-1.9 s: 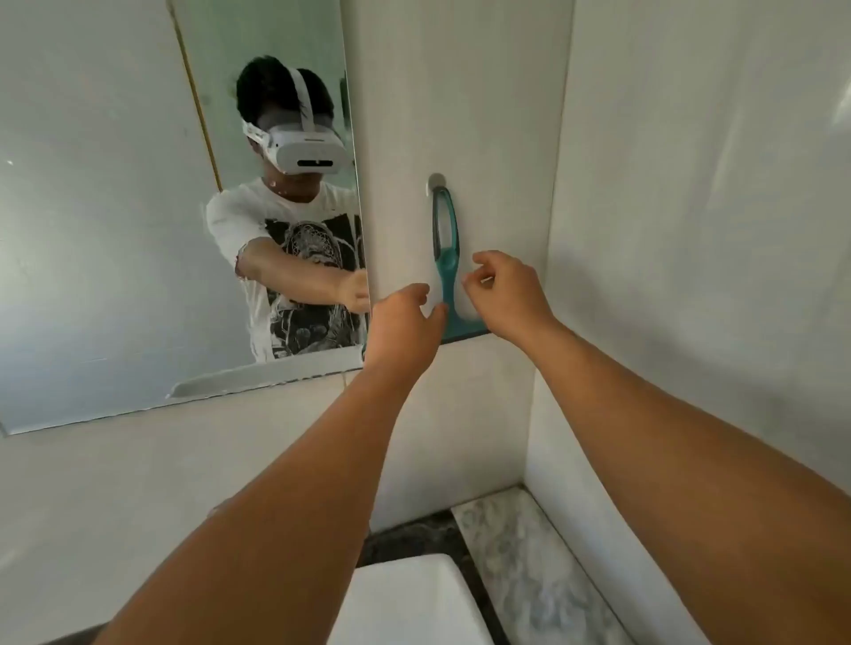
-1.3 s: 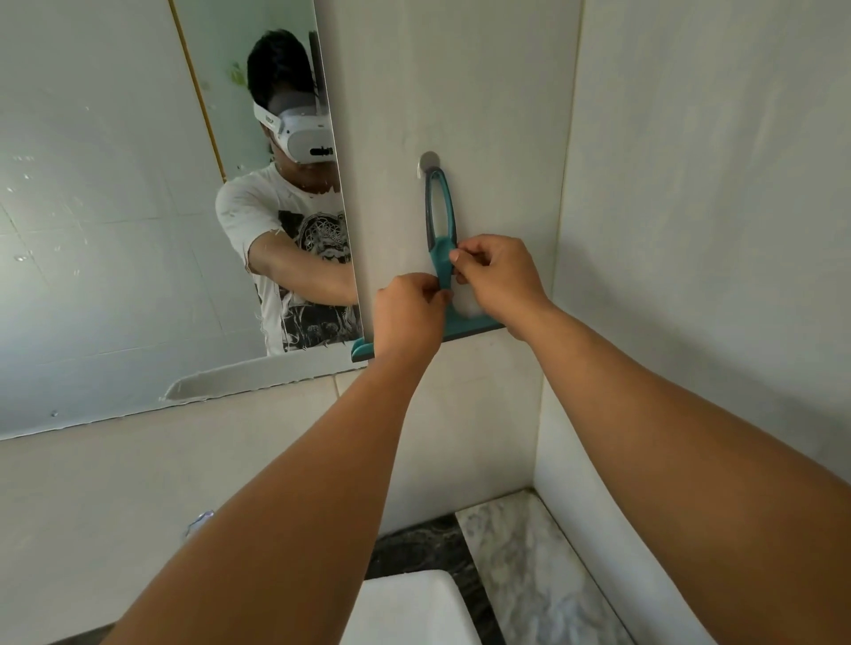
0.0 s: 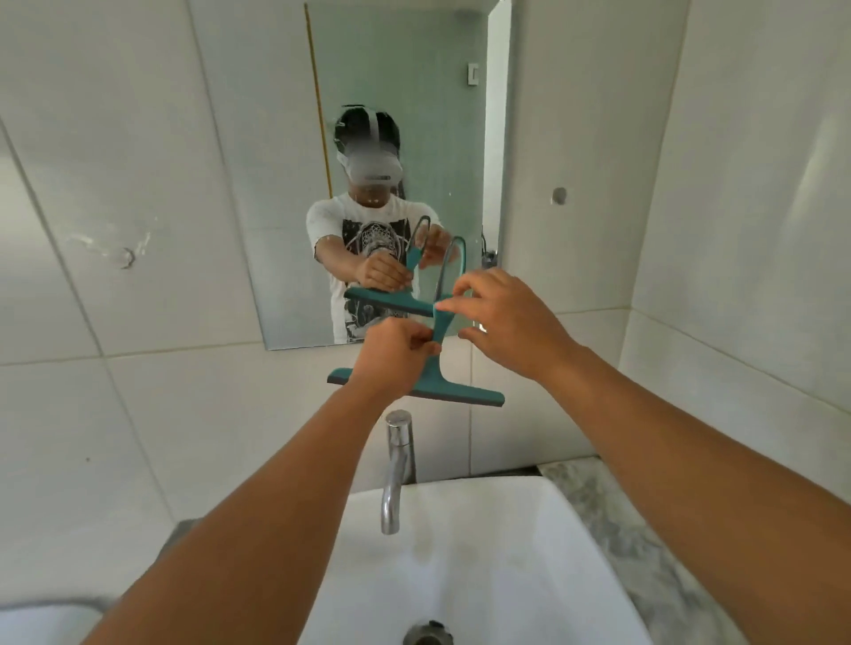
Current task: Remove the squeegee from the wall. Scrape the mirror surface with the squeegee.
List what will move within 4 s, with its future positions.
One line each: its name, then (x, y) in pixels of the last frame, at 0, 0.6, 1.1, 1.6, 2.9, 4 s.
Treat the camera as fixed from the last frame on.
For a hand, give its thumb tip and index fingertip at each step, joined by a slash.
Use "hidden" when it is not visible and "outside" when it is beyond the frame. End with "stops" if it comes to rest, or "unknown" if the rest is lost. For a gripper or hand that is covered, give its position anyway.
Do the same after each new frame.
teal squeegee: (437, 338) (376, 354) (368, 288) (344, 169) outside outside
left hand: (436, 342)/(440, 343) (368, 341)/(377, 338) (273, 264)/(260, 230) (248, 244)/(226, 208) (242, 173)/(223, 133) (242, 175)/(227, 137)
right hand: (464, 329)/(444, 303) (412, 350)/(397, 327) (403, 298)/(400, 275) (379, 189)/(380, 159) outside outside

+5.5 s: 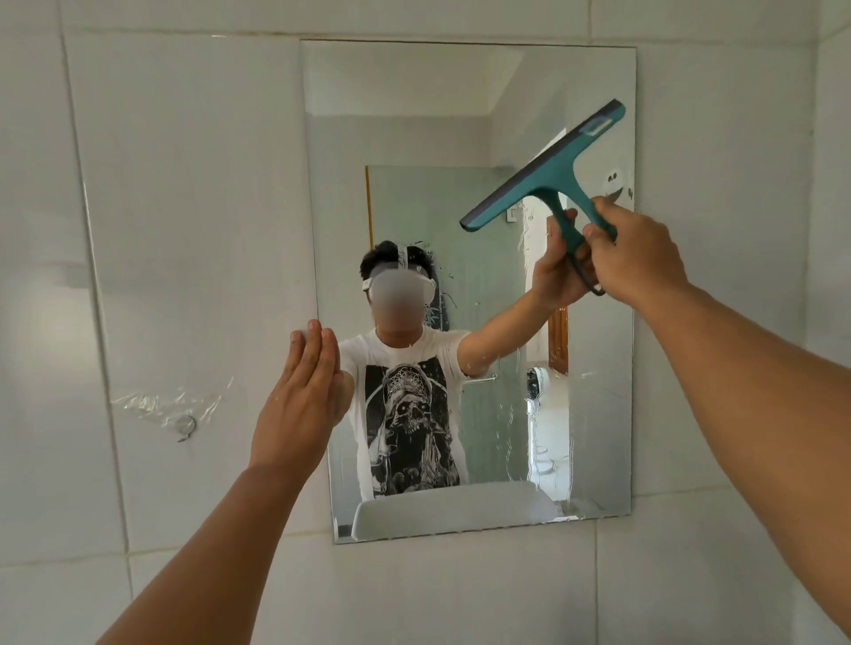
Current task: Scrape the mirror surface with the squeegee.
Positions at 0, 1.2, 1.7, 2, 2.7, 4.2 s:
teal squeegee: (572, 190) (438, 273) (376, 308) (397, 327) (515, 327) (535, 441)
left hand: (344, 382)/(326, 326) (329, 396)/(325, 347) (331, 418)/(325, 367) (332, 430)/(325, 378) (323, 453)/(334, 386) (326, 465)/(325, 415)
right hand: (592, 224)/(592, 199) (410, 281)/(389, 300) (362, 327)/(370, 338) (391, 352)/(399, 361) (540, 338)/(538, 319) (518, 438)/(486, 458)

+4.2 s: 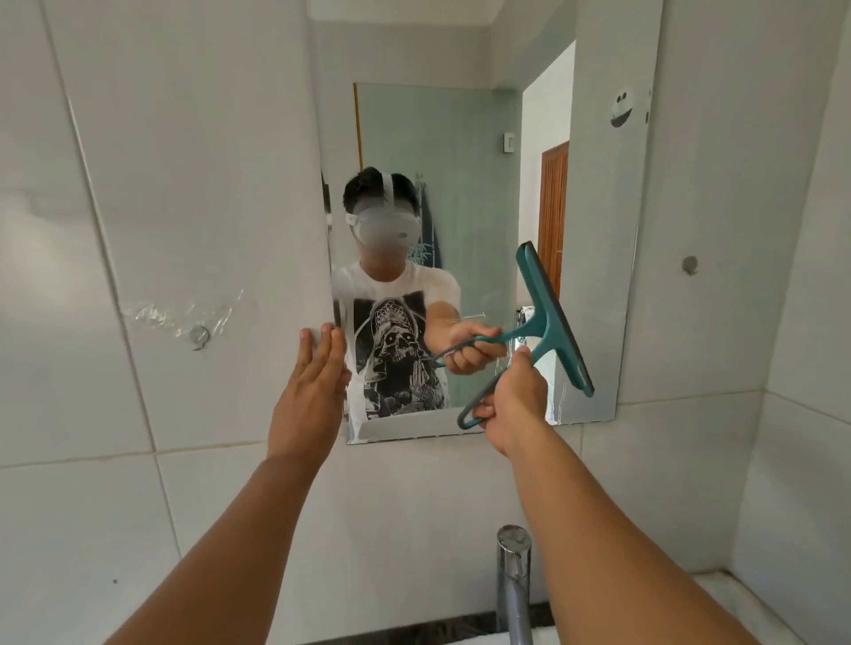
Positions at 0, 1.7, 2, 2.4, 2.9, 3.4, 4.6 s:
teal squeegee: (536, 351) (403, 425) (429, 436) (487, 430) (536, 416) (548, 413) (641, 474)
left hand: (339, 373)/(336, 327) (343, 260)/(345, 213) (342, 260)/(342, 214) unknown
right hand: (521, 348)/(490, 367) (392, 442)/(389, 470) (434, 457)/(447, 469) (501, 430)/(523, 433) (553, 417)/(578, 421) (564, 416)/(590, 418) (648, 489)/(672, 528)

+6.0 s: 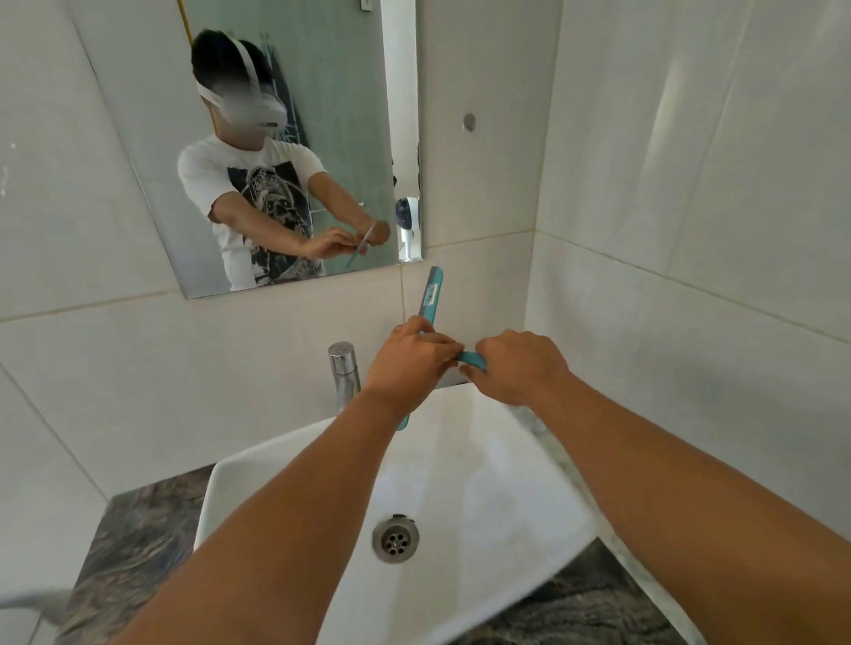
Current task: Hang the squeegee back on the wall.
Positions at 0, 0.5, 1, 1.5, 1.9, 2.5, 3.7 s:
teal squeegee: (457, 356) (435, 355) (428, 346) (449, 331) (472, 298) (486, 227) (480, 196)
left hand: (455, 363)/(460, 343) (434, 360)/(431, 349) (429, 353)/(426, 346) (442, 307)/(440, 287) (458, 272)/(463, 255) (476, 195)/(469, 180) (470, 168)/(467, 159)
right hand: (461, 359)/(489, 360) (466, 345)/(478, 317) (475, 320)/(472, 319) (469, 287)/(464, 284) (485, 261)/(480, 259) (491, 185)/(489, 185) (486, 159)/(483, 159)

